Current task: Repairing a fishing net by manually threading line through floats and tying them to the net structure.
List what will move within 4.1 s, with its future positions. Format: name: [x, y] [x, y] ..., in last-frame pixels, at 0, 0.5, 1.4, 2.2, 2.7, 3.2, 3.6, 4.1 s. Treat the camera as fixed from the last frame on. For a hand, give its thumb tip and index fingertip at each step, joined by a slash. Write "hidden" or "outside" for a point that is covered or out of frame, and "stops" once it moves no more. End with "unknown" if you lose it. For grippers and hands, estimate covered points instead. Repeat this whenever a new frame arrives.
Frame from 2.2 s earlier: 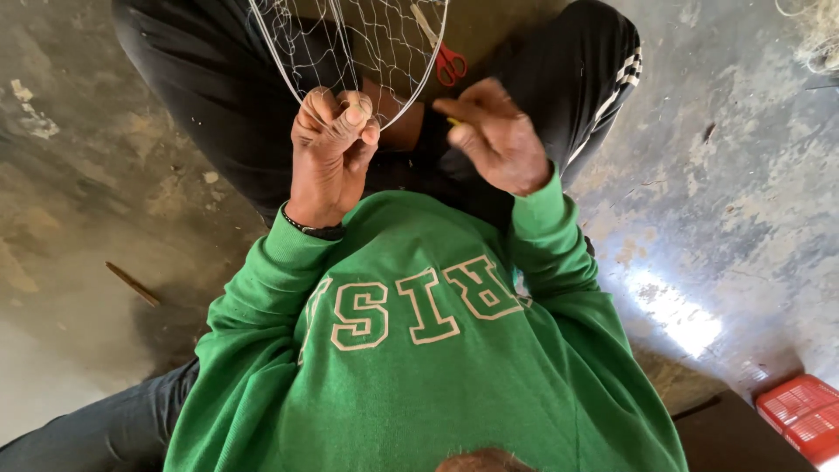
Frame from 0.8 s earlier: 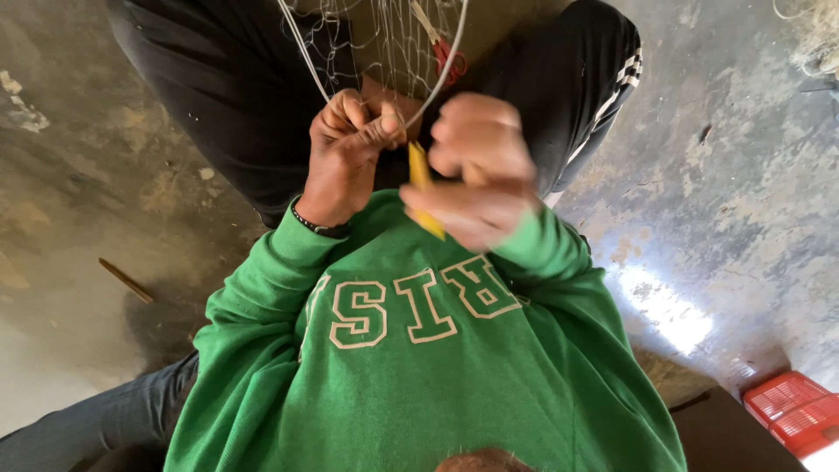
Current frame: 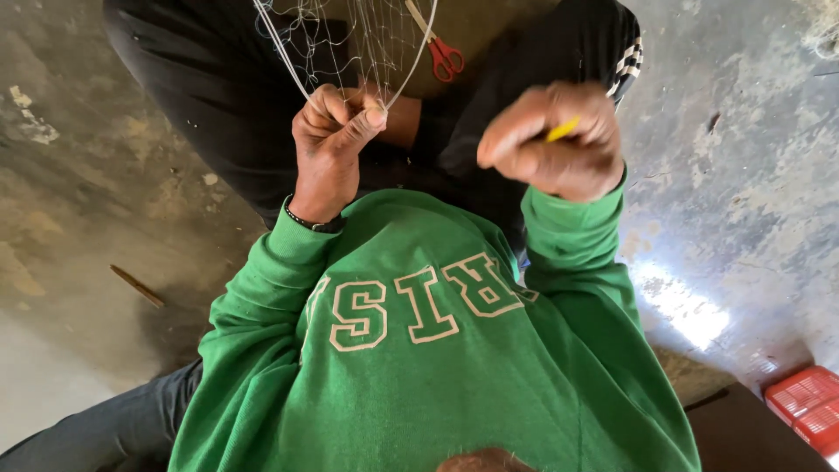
white fishing net with cord and floats: [351, 50] [359, 57] [377, 69] [390, 70] [398, 61] [384, 60] [367, 53] [368, 56]
yellow netting needle: [562, 131] [606, 95] [659, 137] [510, 110] [426, 126] [590, 233] [433, 243] [391, 121]
left hand: [381, 112]/[343, 132] [386, 119]/[342, 139] [346, 159]/[348, 169] [367, 160]/[359, 163] [374, 159]/[372, 152] [373, 144]/[367, 138] [384, 122]/[350, 116] [321, 150]/[348, 109]
right hand: [517, 164]/[484, 148] [558, 130]/[520, 99] [693, 116]/[679, 120] [522, 109]/[522, 119] [425, 128]/[428, 97] [560, 198]/[536, 198] [424, 243]/[420, 220] [404, 124]/[400, 117]

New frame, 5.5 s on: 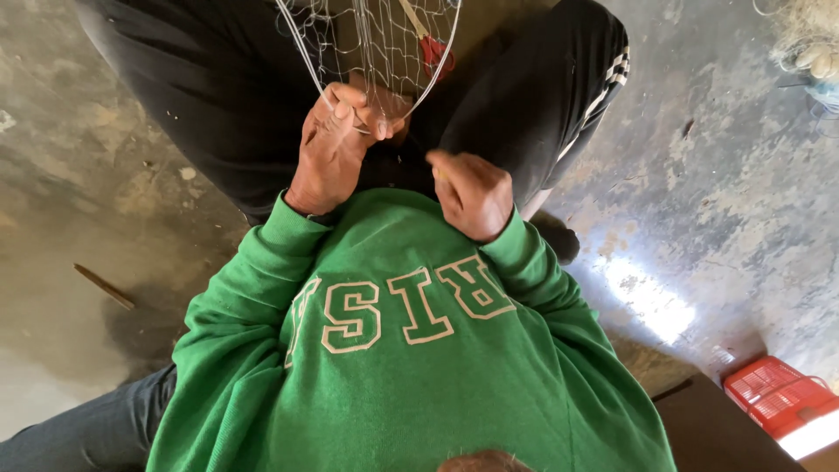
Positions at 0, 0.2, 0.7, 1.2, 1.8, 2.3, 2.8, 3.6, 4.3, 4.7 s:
white fishing net with cord and floats: [374, 59] [375, 57] [379, 55] [377, 56] [378, 60] [370, 48] [392, 39] [383, 54] [379, 57] [346, 64]
yellow netting needle: hidden hidden [527, 199] [548, 225] [399, 196] [381, 173] [357, 141] [537, 129] [458, 234] [494, 153]
left hand: [349, 107]/[362, 104] [346, 99]/[361, 102] [347, 96]/[361, 103] [382, 124]/[360, 111] [295, 108]/[351, 93] [326, 149]/[356, 112] [311, 83]/[372, 111] [366, 115]/[366, 102] [355, 119]/[355, 105] [303, 151]/[322, 116]
right hand: [443, 168]/[432, 154] [454, 179]/[432, 173] [510, 186]/[488, 195] [516, 226]/[497, 230] [408, 193]/[398, 172] [391, 116]/[342, 90] [356, 121]/[354, 118] [504, 130]/[501, 124] [462, 222]/[439, 233] [471, 170]/[457, 142]

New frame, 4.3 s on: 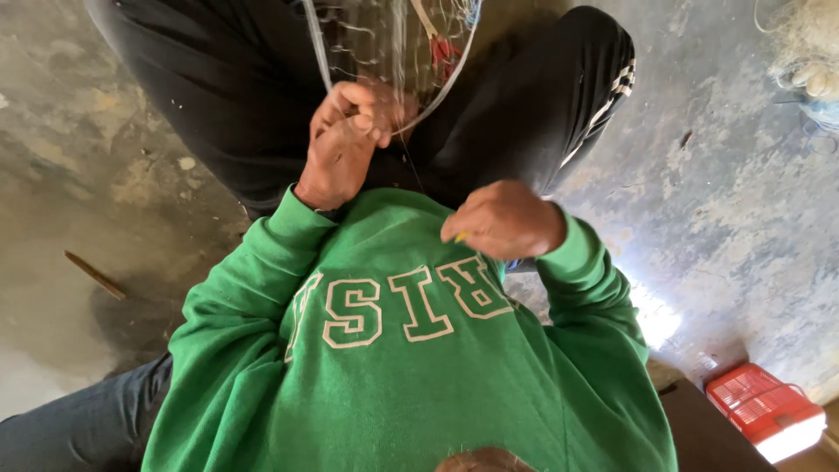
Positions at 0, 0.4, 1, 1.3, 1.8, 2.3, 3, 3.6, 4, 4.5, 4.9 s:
white fishing net with cord and floats: [393, 59] [362, 66] [390, 70] [387, 70] [395, 67] [380, 63] [384, 69] [382, 67] [386, 64] [394, 70] [396, 69]
yellow netting needle: [461, 237] [503, 159] [425, 136] [417, 158] [450, 211] [490, 207] [441, 165] [392, 123] [390, 143] [541, 205] [496, 164]
left hand: [366, 120]/[367, 106] [315, 150]/[335, 116] [353, 148]/[367, 137] [362, 145]/[374, 128] [379, 151]/[377, 127] [387, 131]/[362, 123] [366, 123]/[371, 138] [360, 123]/[363, 154] [366, 119]/[362, 147] [374, 119]/[372, 117] [390, 126]/[364, 111]
right hand: [466, 226]/[443, 236] [480, 175]/[467, 147] [442, 136]/[435, 140] [419, 153]/[420, 141] [460, 231]/[455, 224] [482, 205]/[480, 188] [414, 203]/[391, 183] [408, 115]/[417, 136] [385, 136]/[403, 137] [525, 195]/[518, 200] [477, 158]/[484, 134]

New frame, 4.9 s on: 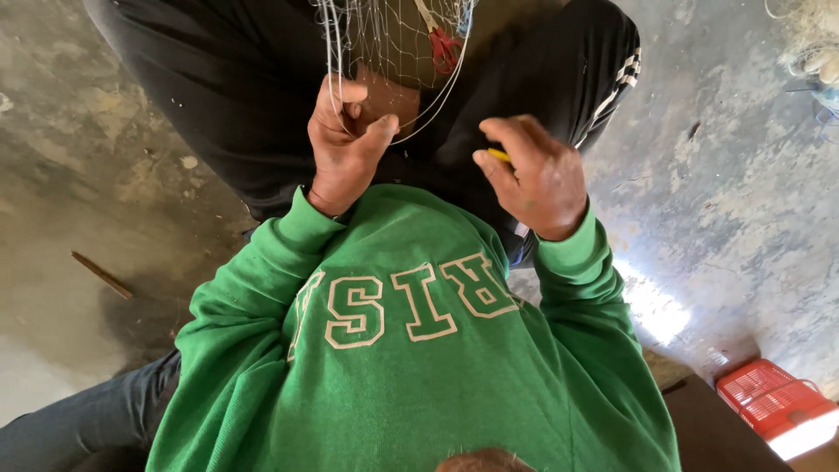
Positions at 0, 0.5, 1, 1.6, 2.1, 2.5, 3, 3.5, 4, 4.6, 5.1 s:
white fishing net with cord and floats: [396, 59] [392, 60] [391, 62] [396, 59] [392, 58] [385, 60] [379, 54] [383, 62] [412, 56] [387, 54] [384, 57]
yellow netting needle: [499, 155] [507, 174] [547, 183] [436, 207] [399, 114] [393, 122] [369, 147] [510, 135] [467, 217] [454, 215] [404, 121]
left hand: [391, 117]/[364, 102] [386, 104]/[357, 101] [387, 108]/[358, 102] [360, 98]/[372, 110] [359, 97]/[361, 123] [365, 100]/[362, 123] [387, 104]/[382, 119] [373, 100]/[352, 86] [402, 91]/[404, 98] [388, 119]/[368, 85] [361, 135]/[355, 89]
right hand: [480, 149]/[487, 125] [464, 171]/[458, 172] [489, 181]/[475, 175] [429, 218]/[417, 168] [417, 108]/[412, 111] [406, 121]/[412, 120] [384, 130]/[371, 128] [508, 144]/[502, 133] [463, 206]/[442, 204] [428, 236]/[407, 198] [414, 118]/[414, 119]

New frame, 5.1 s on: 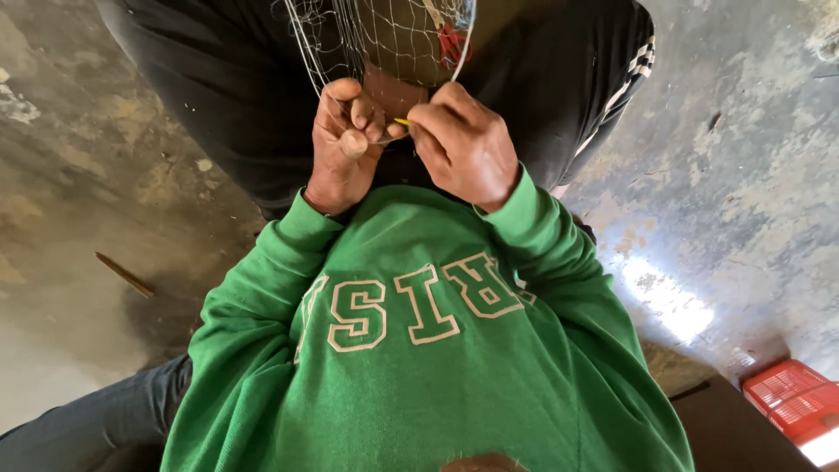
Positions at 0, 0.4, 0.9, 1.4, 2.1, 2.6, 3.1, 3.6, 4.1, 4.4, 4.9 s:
yellow netting needle: [404, 122] [392, 132] [388, 154] [501, 144] [519, 189] [510, 202] [407, 113] [397, 127] [396, 134] [426, 169] [471, 222]
left hand: [362, 137]/[356, 91] [344, 132]/[351, 96] [356, 117]/[362, 104] [376, 135]/[353, 102] [396, 130]/[372, 114] [396, 124]/[371, 112] [357, 138]/[360, 94] [337, 116]/[367, 102] [349, 112]/[376, 106] [372, 118]/[370, 100] [394, 127]/[367, 93]
right hand: [414, 118]/[414, 119] [402, 126]/[411, 128] [388, 144]/[385, 147] [494, 150]/[492, 139] [479, 202]/[456, 191] [462, 212]/[439, 204] [417, 113]/[410, 108] [398, 130]/[410, 120] [381, 165]/[377, 168] [443, 184]/[436, 174] [437, 213]/[420, 216]

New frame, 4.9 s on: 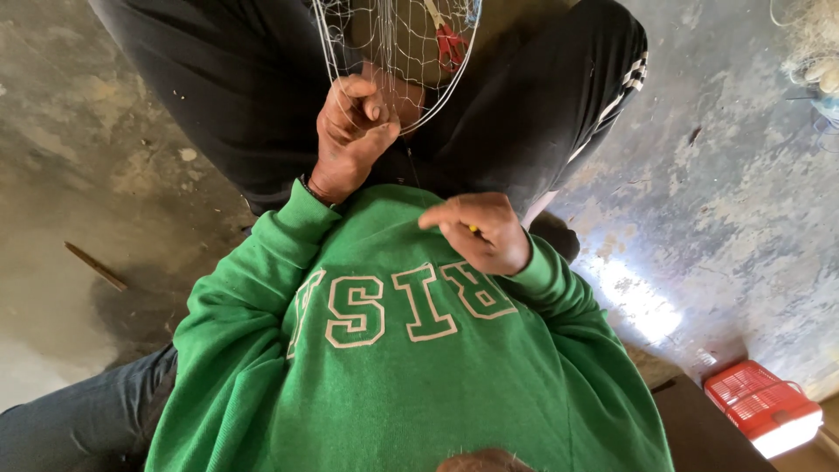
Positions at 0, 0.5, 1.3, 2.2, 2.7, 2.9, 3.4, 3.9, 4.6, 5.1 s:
white fishing net with cord and floats: [396, 59] [397, 59] outside outside outside outside outside [350, 1] outside outside
yellow netting needle: [473, 228] [516, 252] [465, 56] [407, 8] stops
red-handled scissors: [443, 31] [443, 31] [443, 31] [467, 44] [480, 51] [423, 77] [377, 69] [367, 76] [366, 76] [436, 55]
left hand: [397, 128]/[372, 92] [399, 119]/[370, 94] [326, 28]/[297, 9] [314, 37]/[290, 42] [301, 40]/[280, 42] [317, 53]/[287, 49] [333, 62]/[303, 61] [338, 67]/[312, 63] [342, 67]/[318, 64] [332, 45]/[312, 54]
right hand: [439, 217]/[423, 221] [468, 245]/[450, 244] [420, 95]/[432, 100] [452, 27]/outside [479, 26]/[475, 26] [415, 66]/[422, 69] [371, 71]/[377, 74] [359, 78]/[367, 82] [359, 78]/[367, 84] [434, 60]/[427, 53]

